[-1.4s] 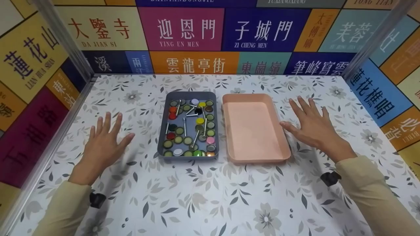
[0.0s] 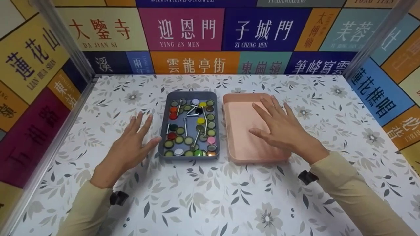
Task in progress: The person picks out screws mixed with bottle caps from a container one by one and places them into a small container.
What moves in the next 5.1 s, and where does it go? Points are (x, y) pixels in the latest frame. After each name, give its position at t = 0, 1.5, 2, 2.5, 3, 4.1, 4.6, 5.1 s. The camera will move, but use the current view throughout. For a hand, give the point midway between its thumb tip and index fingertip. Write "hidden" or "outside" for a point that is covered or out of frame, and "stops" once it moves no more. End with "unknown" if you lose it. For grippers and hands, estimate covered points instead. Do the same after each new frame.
left hand: (161, 124) (181, 131) (182, 133) (179, 134) (176, 137) (175, 136) unknown
right hand: (256, 114) (220, 129) (209, 135) (203, 140) (198, 141) (198, 139) (196, 141) (196, 142)

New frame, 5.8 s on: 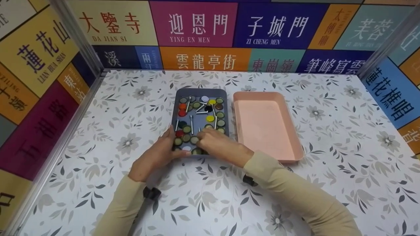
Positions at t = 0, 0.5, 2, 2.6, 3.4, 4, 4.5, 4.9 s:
silver screw: (199, 131) (198, 130) (210, 124) (212, 124) (217, 119) (219, 118) (221, 115) (225, 113)
right hand: (204, 142) (205, 141) (221, 140) (223, 143) (225, 135) (227, 130) (228, 126) (230, 126)

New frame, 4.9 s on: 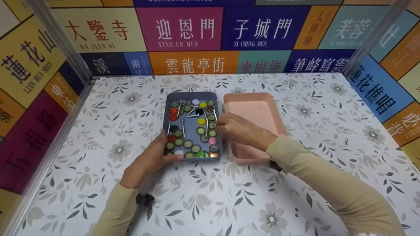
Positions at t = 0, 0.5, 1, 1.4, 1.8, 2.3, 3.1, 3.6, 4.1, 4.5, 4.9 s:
silver screw: (215, 115) (219, 115) (223, 112) (226, 111) (230, 108) (233, 104) (237, 99) hidden hidden hidden hidden
right hand: (221, 128) (223, 124) (225, 121) (230, 121) (231, 118) (232, 116) (236, 111) (240, 111) (242, 110) stops

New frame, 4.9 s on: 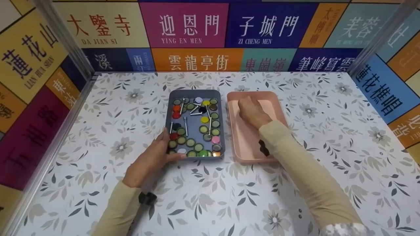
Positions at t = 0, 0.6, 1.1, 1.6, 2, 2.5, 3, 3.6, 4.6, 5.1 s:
right hand: (247, 107) (247, 105) (247, 104) (244, 105) (243, 102) (237, 102) (234, 105) (228, 110) (218, 124) (214, 127)

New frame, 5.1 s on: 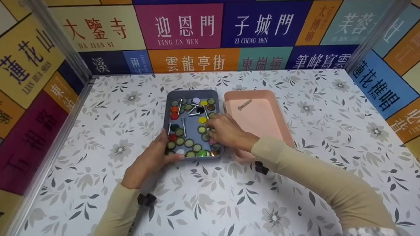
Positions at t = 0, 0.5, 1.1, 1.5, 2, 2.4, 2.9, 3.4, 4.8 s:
silver screw: (208, 128) hidden hidden hidden hidden hidden (208, 121) (211, 118) (228, 103)
right hand: (212, 127) (210, 131) (208, 132) (208, 132) (208, 133) (208, 133) (208, 134) (214, 129) (229, 114)

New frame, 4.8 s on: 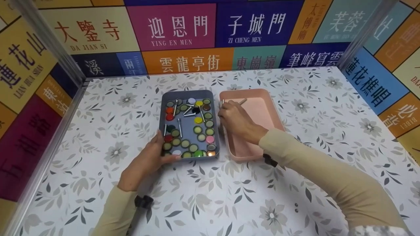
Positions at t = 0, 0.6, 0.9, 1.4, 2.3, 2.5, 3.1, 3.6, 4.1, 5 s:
silver screw: (223, 103) (233, 97) (237, 95) (241, 94) hidden hidden hidden hidden hidden hidden
right hand: (224, 113) (234, 107) (236, 106) (238, 103) (243, 104) (243, 105) (243, 106) (242, 107) (240, 105) (228, 104)

